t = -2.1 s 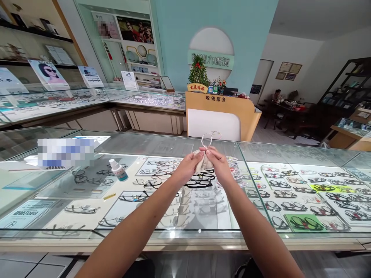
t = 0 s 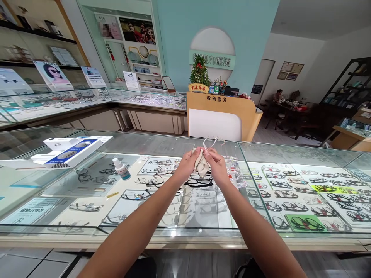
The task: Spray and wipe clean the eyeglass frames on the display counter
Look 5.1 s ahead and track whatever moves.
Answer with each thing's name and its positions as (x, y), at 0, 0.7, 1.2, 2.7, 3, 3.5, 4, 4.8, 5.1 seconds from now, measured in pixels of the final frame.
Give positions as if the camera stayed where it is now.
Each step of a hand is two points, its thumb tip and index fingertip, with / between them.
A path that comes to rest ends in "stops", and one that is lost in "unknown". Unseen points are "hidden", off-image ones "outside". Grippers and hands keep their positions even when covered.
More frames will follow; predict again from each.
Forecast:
clear-framed eyeglasses: (207, 148) (222, 138) (223, 141) (204, 146) (200, 142) stops
beige cleaning cloth: (201, 163) (202, 154) (218, 201) (218, 212) stops
left hand: (201, 148)/(205, 154) (198, 145)/(200, 154) (224, 202)/(225, 198) (200, 149)/(190, 137) (196, 146)/(184, 137) stops
right hand: (205, 152)/(199, 154) (222, 144)/(216, 142) (226, 142)/(219, 142) (225, 147)/(222, 141) (215, 150)/(217, 140) (211, 151)/(216, 141) stops

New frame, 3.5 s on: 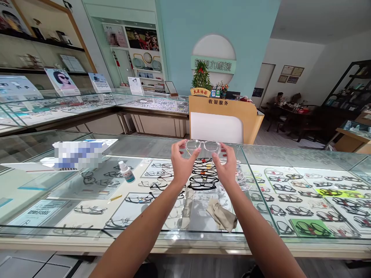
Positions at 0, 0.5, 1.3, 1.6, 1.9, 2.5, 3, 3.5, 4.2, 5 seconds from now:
right hand: (214, 154)/(219, 144) (212, 154)/(217, 145) (212, 154)/(217, 145) (212, 154)/(218, 145) (213, 153)/(221, 144) (213, 154)/(221, 141) (214, 154)/(222, 141) (215, 153)/(221, 140) (213, 153)/(220, 141) (221, 148)/(215, 146)

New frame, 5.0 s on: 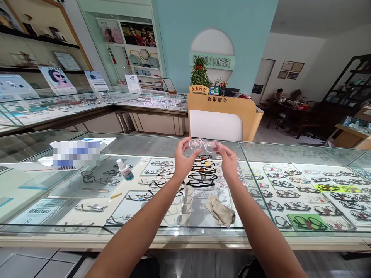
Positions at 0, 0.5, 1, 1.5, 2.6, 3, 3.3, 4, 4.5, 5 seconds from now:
clear-framed eyeglasses: (203, 144) (203, 148) (202, 149) (203, 151) (208, 142) (232, 145) (232, 149) (234, 155) stops
left hand: (200, 149)/(191, 138) (203, 152)/(198, 137) (205, 155)/(199, 136) (205, 155)/(199, 136) (205, 143)/(204, 144) (228, 145)/(225, 145) (229, 150)/(227, 150) (232, 141)/(230, 141) (207, 173)/(206, 175) (206, 182)/(205, 182)
right hand: (219, 145)/(213, 144) (215, 148)/(212, 147) (208, 153)/(207, 156) (207, 156)/(205, 156) (200, 161)/(202, 173) (194, 170)/(196, 175) (194, 169)/(196, 170) (196, 167)/(198, 170) (215, 155)/(211, 150) (223, 153)/(217, 151)

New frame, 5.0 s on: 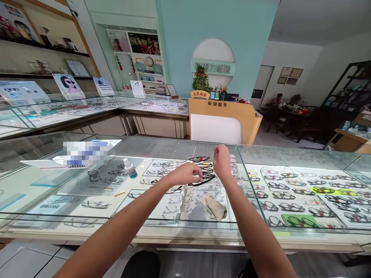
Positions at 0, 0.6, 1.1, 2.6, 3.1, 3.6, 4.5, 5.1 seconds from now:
black-framed eyeglasses: (201, 180) (206, 153) (206, 153) (203, 151) (208, 154) (215, 152) (216, 151) (203, 155)
small spray bottle: (130, 169) (130, 169) (130, 169) (130, 169) (130, 169) (130, 169) (189, 152) (190, 155)
left hand: (202, 179)/(201, 180) (206, 154)/(205, 156) (206, 155)/(205, 156) (202, 153)/(200, 153) (207, 160)/(202, 156) (152, 154)/(146, 150) (186, 140)/(192, 158) (189, 145)/(191, 162)
right hand: (219, 153)/(213, 152) (209, 157)/(210, 158) (213, 155)/(212, 156) (211, 159)/(217, 150) (204, 163)/(203, 157) (208, 158)/(208, 156) (212, 155)/(209, 155) (204, 159)/(200, 162)

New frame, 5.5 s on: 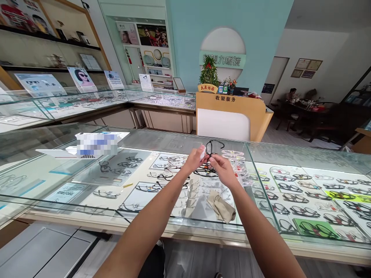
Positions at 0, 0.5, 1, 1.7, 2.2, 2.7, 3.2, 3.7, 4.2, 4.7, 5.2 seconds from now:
beige cleaning cloth: (221, 206) (221, 206) (221, 206) (221, 206) (221, 206) (221, 206) (224, 211) (211, 198) (204, 167) (205, 157) (211, 147)
black-framed eyeglasses: (209, 152) (218, 149) (221, 148) (228, 148) (229, 149) (228, 152) (230, 151) (229, 148) (229, 148) (226, 147) (214, 152)
small spray bottle: (202, 154) (204, 156) (197, 149) (122, 165) (125, 164) stops
left hand: (204, 143)/(202, 160) (207, 147)/(204, 164) (199, 142)/(200, 154) (132, 169)/(126, 165) (137, 169)/(125, 163) (130, 165)/(100, 161) (223, 218)/(229, 213) (222, 195)/(217, 192) (215, 155)/(215, 157) (207, 139)/(203, 145) (207, 141)/(206, 147)
right hand: (211, 158)/(207, 164) (218, 152)/(212, 155) (223, 150)/(216, 152) (230, 149)/(221, 150) (230, 150)/(223, 150) (230, 150)/(222, 151) (230, 150)/(224, 150) (231, 148)/(223, 148) (230, 147)/(223, 149) (227, 148)/(219, 152) (215, 154)/(209, 158)

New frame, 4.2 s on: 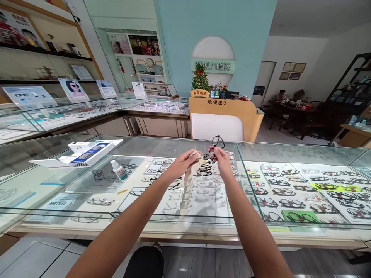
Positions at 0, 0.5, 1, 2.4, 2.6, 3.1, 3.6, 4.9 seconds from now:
beige cleaning cloth: (192, 167) (195, 158) (200, 149) (204, 150) (204, 151) (204, 150) (204, 152) (204, 162)
black-framed eyeglasses: (214, 148) (210, 147) (201, 152) (200, 154) (199, 154) (200, 154) (200, 154) (208, 149)
left hand: (200, 154)/(201, 157) (194, 141)/(191, 147) (193, 142)/(194, 148) (201, 151)/(200, 152) (202, 150)/(199, 154) (199, 146)/(199, 153) (202, 150)/(200, 153) (207, 151)/(203, 163)
right hand: (215, 147)/(209, 149) (211, 148)/(205, 152) (201, 153)/(197, 158) (201, 155)/(199, 161) (200, 155)/(197, 163) (201, 155)/(197, 162) (200, 155)/(199, 166) (208, 149)/(203, 155)

